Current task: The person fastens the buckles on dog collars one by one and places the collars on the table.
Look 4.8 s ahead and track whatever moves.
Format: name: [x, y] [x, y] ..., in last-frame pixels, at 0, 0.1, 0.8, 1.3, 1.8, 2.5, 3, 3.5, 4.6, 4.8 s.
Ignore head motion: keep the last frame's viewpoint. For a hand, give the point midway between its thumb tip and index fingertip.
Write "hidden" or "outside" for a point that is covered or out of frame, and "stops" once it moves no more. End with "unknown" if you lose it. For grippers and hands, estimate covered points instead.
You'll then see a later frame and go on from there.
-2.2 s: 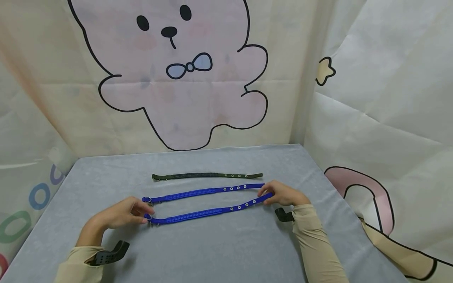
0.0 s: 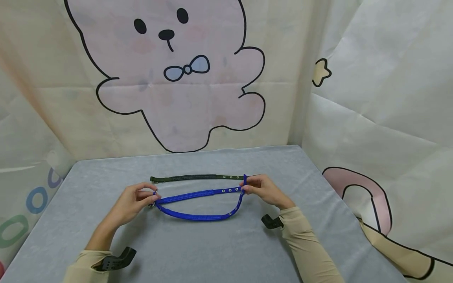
left hand: [159, 195] [160, 194] [164, 188] [171, 188] [183, 192] [198, 202] [198, 203] [200, 204] [205, 210] [207, 210]
right hand: [245, 187] [243, 187] [231, 190] [222, 199] [215, 203] [208, 210] stops

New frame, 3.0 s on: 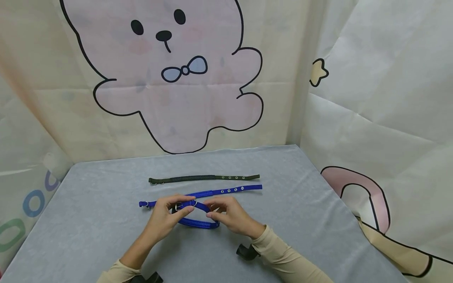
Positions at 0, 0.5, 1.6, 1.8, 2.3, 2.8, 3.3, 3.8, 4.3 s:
blue dog collar: [200, 225] [201, 224] [201, 225] [202, 225] [202, 226] [202, 227] [201, 231] [200, 233] [198, 236]
left hand: [197, 204] [199, 205] [204, 210] [206, 211] [206, 214] [206, 212] [207, 214] [207, 216] [207, 219]

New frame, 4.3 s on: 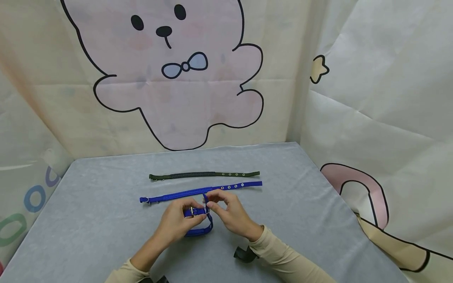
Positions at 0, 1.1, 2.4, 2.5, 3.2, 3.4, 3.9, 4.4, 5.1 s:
left hand: [208, 215] [204, 204] [200, 201] [201, 200] [202, 201] [202, 201] [203, 203] stops
right hand: [208, 202] [217, 193] [209, 199] [209, 200] [207, 201] [207, 201] [206, 203] stops

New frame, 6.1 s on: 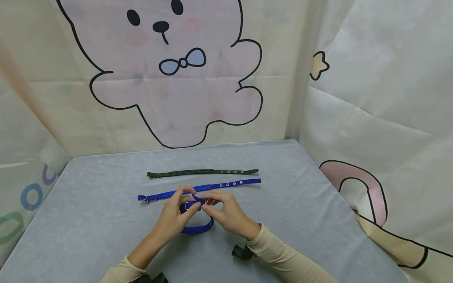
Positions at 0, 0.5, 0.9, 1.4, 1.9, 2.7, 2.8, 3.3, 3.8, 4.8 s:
left hand: [202, 200] [205, 204] [205, 209] [206, 206] [204, 201] [207, 199] [207, 200] [206, 200] [205, 200] [200, 199]
right hand: [202, 204] [202, 202] [201, 203] [206, 196] [211, 191] [214, 187] [213, 187] [212, 189] [208, 193] [208, 196]

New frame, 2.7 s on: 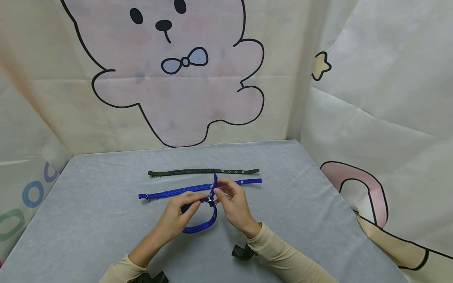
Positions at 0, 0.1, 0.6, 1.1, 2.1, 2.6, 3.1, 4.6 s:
left hand: [208, 199] [208, 199] [207, 200] [206, 199] [202, 199] [201, 197] [201, 196] [190, 193]
right hand: [215, 187] [215, 187] [213, 189] [209, 193] [209, 196] [205, 196] [203, 201] [206, 194]

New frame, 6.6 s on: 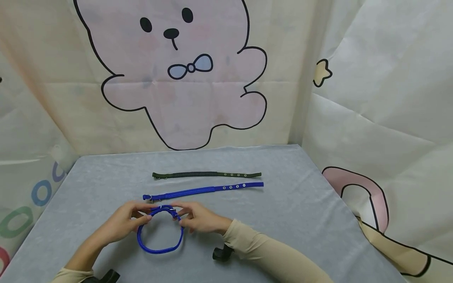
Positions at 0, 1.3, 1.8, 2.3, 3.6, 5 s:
blue dog collar: [159, 252] [135, 265] stops
left hand: [158, 214] [138, 226] [137, 227] [136, 225] [143, 200] [166, 174]
right hand: [175, 215] [154, 231] [153, 230] [153, 229] [175, 206] [213, 176]

